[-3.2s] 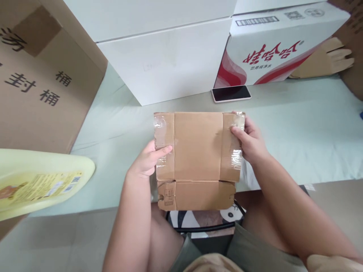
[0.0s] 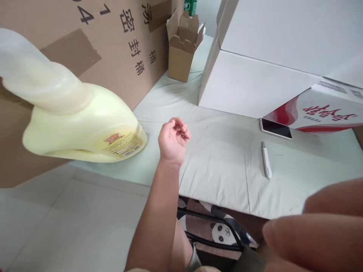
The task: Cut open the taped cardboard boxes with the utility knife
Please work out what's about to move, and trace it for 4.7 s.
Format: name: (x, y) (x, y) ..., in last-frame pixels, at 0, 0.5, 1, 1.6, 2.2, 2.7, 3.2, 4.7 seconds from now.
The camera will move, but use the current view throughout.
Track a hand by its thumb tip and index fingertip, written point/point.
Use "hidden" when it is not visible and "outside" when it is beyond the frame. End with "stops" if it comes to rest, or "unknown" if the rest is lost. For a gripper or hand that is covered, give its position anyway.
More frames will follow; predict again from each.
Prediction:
small taped brown cardboard box: (183, 50) (183, 50) (192, 73) (209, 115) (255, 151) (250, 155) stops
left hand: (173, 118)/(179, 125) (172, 120)/(177, 125) (175, 116)/(180, 122) (151, 120)/(159, 119) (230, 118)/(233, 129) (234, 125)/(231, 119) (226, 130)/(236, 128) (222, 130)/(234, 126)

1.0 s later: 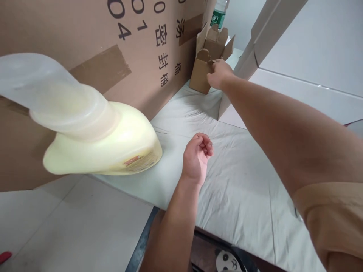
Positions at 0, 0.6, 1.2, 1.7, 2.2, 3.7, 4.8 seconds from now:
small taped brown cardboard box: (220, 86) (239, 138) (296, 191) (287, 192) (285, 192) (283, 190) (254, 176)
left hand: (202, 136)/(205, 143) (174, 139)/(184, 138) (274, 151)/(271, 161) (271, 154)/(266, 145) (258, 157)/(270, 155) (252, 155)/(266, 153) (231, 143)/(235, 150)

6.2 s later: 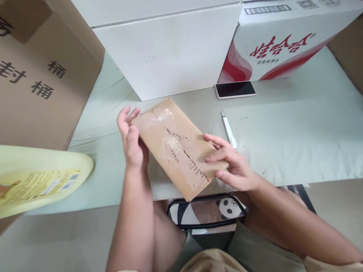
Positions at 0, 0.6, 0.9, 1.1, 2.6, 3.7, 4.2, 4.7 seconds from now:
small taped brown cardboard box: (179, 147) (181, 149) (182, 150) (191, 155) (195, 157) (182, 171) (168, 148) (182, 136)
white utility knife: (229, 130) (229, 130) (228, 127) (239, 112) (203, 153) (224, 117) (213, 117) hidden
left hand: (133, 128)/(130, 110) (150, 130)/(138, 115) (152, 129)/(140, 114) (162, 130)/(153, 116) (174, 134)/(167, 121) (139, 134)/(146, 135) unknown
right hand: (212, 175)/(206, 164) (224, 136)/(225, 127) (230, 138)/(231, 127) (240, 129)/(235, 117) (214, 168)/(195, 153) (237, 136)/(225, 123) (226, 135)/(217, 149) (226, 150)/(214, 146)

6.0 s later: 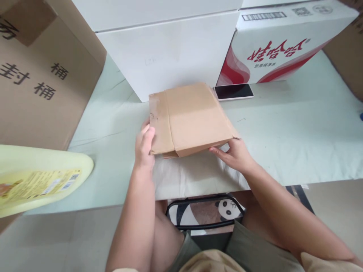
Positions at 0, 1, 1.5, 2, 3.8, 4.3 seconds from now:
small taped brown cardboard box: (192, 121) (196, 119) (195, 134) (185, 138) outside (316, 55)
left hand: (147, 127)/(158, 123) (153, 133)/(156, 131) unknown
right hand: (208, 147)/(216, 148) (230, 132)/(225, 133) (236, 132)/(227, 128) (233, 129)/(234, 135) outside (294, 97)/(294, 100)

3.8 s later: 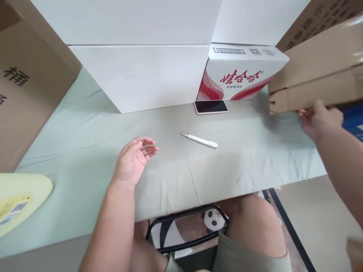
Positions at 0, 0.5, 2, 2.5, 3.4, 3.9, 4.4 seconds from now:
small taped brown cardboard box: (318, 72) (267, 88) stops
white utility knife: (200, 141) (200, 141) (200, 141) (200, 141) (200, 141) (198, 140) (185, 153)
left hand: (143, 141)/(147, 143) (135, 142)/(141, 145) (135, 138)/(135, 143) (63, 152)/(81, 157) (125, 137)/(127, 149) (159, 137)/(158, 144) (188, 149)/(187, 151)
right hand: (308, 101)/(313, 106) (259, 114)/(260, 116) (253, 102)/(254, 105) (145, 128)/(141, 123) (187, 162)/(181, 152) (204, 146)/(202, 152) (187, 161)/(184, 167)

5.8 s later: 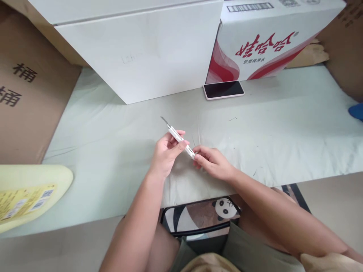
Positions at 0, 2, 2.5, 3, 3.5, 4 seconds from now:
white utility knife: (180, 140) hidden (69, 92) (255, 162) (262, 152) (267, 150)
small brown cardboard box with torn corrugated flap: (60, 42) hidden (45, 103) (173, 155) (187, 149) (189, 149)
left hand: (190, 140)/(182, 134) (86, 151)/(89, 152) (25, 189)/(14, 188) (81, 169)/(131, 136) (143, 137)/(144, 127) (141, 136)/(151, 128)

